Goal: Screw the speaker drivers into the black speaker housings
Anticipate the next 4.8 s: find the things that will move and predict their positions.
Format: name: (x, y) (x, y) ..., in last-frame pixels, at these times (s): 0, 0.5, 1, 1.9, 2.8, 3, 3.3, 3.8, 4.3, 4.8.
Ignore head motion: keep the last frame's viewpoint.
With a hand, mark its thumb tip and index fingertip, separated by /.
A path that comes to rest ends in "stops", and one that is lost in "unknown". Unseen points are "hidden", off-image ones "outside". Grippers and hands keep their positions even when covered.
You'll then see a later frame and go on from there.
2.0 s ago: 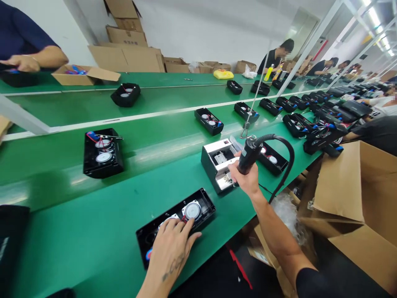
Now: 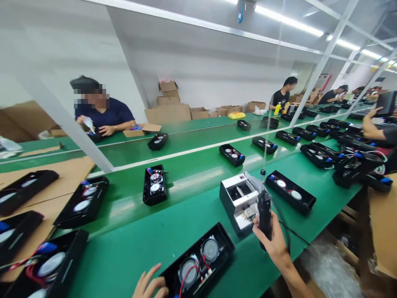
black electric screwdriver: (265, 215) (257, 209) (257, 209) (257, 209) (257, 209) (257, 209) (257, 209) (257, 209) (257, 209) (272, 220)
black speaker housing with two drivers: (154, 184) (154, 184) (160, 191) (179, 281) (180, 275) (181, 274) (183, 276) (184, 273) (180, 285) (191, 264)
right hand: (255, 227)/(262, 212) (258, 247)/(262, 236) (243, 254)/(240, 248) (195, 251)/(188, 256) outside (207, 296)/outside outside (197, 293)/(188, 283) (204, 281)/(198, 278) (254, 221)/(261, 218)

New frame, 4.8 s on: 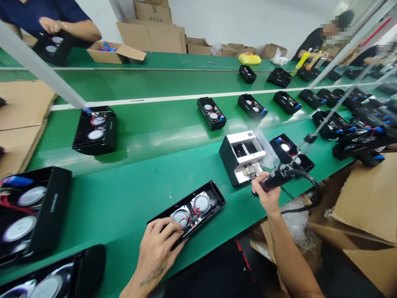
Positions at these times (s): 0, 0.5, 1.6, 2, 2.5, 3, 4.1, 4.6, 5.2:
black electric screwdriver: (273, 180) (284, 156) (213, 219) (214, 220) (213, 228) (299, 179) hidden hidden (277, 193)
black speaker housing with two drivers: (188, 215) (196, 210) (186, 212) (186, 213) (190, 211) (193, 211) (191, 213) (189, 214) (192, 213)
left hand: (181, 232)/(181, 235) (189, 227)/(185, 227) (190, 224)/(196, 222) (190, 224)/(194, 225) (192, 228)/(197, 222) (186, 228)/(184, 226) (204, 219)/(203, 218) (205, 220)/(203, 221) (169, 229)/(185, 219)
right hand: (253, 178)/(259, 176) (257, 157)/(266, 150) (170, 237)/(176, 231) (173, 236)/(178, 211) (173, 245)/(178, 229) (263, 168)/(275, 157) unknown

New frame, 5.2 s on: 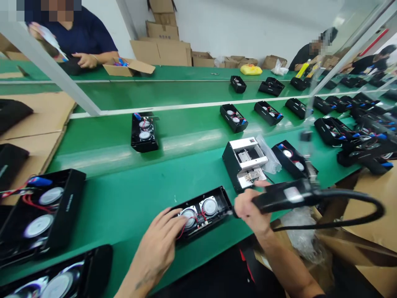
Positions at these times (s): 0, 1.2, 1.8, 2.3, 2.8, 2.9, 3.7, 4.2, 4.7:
black electric screwdriver: (280, 197) (266, 172) stops
black speaker housing with two drivers: (198, 214) (195, 123) stops
black speaker housing with two drivers: (145, 132) (153, 117) (170, 221) (195, 220) (194, 214) (194, 213) (198, 212) (198, 205) (203, 207)
left hand: (175, 230)/(190, 221) (157, 136)/(150, 130) (193, 234)/(195, 227) (186, 249)/(191, 244) (191, 237)/(191, 228) (192, 236)/(192, 228) (196, 234)/(196, 232) (198, 228)/(195, 225) (198, 223)/(187, 224)

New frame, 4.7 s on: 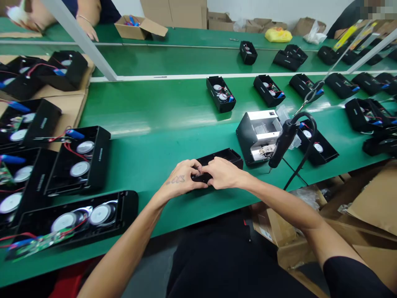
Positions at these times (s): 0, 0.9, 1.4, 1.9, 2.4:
black speaker housing with two drivers: (216, 166) (217, 165) (217, 165) (211, 177) (208, 177)
left hand: (208, 185)/(198, 185) (208, 186)/(201, 184) (207, 185)/(201, 182) (205, 192)/(205, 193) (202, 189)/(203, 192)
right hand: (209, 182)/(203, 176) (210, 183)/(203, 177) (210, 181)/(202, 177) (271, 150)/(288, 138) unknown

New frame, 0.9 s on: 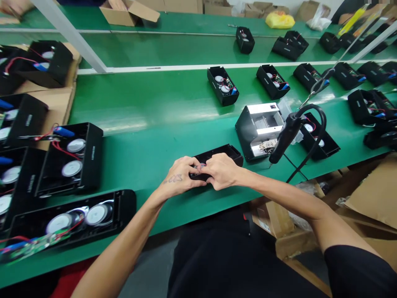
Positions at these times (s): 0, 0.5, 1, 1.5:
black speaker housing with two drivers: (216, 162) (216, 162) (210, 174) (207, 174)
left hand: (207, 184)/(200, 181) (206, 182)/(200, 180) (204, 189)/(204, 191) (201, 186)/(203, 190)
right hand: (209, 180)/(202, 174) (209, 178)/(201, 175) (273, 146)/(290, 133) unknown

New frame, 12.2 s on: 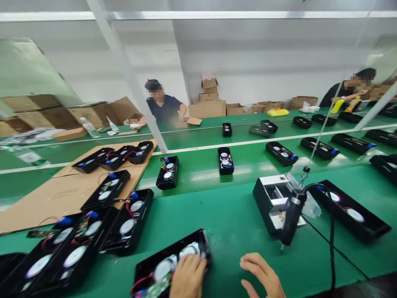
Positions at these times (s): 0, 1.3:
black speaker housing with green circuit board: (171, 267) (219, 238)
left hand: (200, 266)/(209, 268) (197, 258)/(197, 251)
right hand: (248, 279)/(239, 269) (214, 251)/(212, 253)

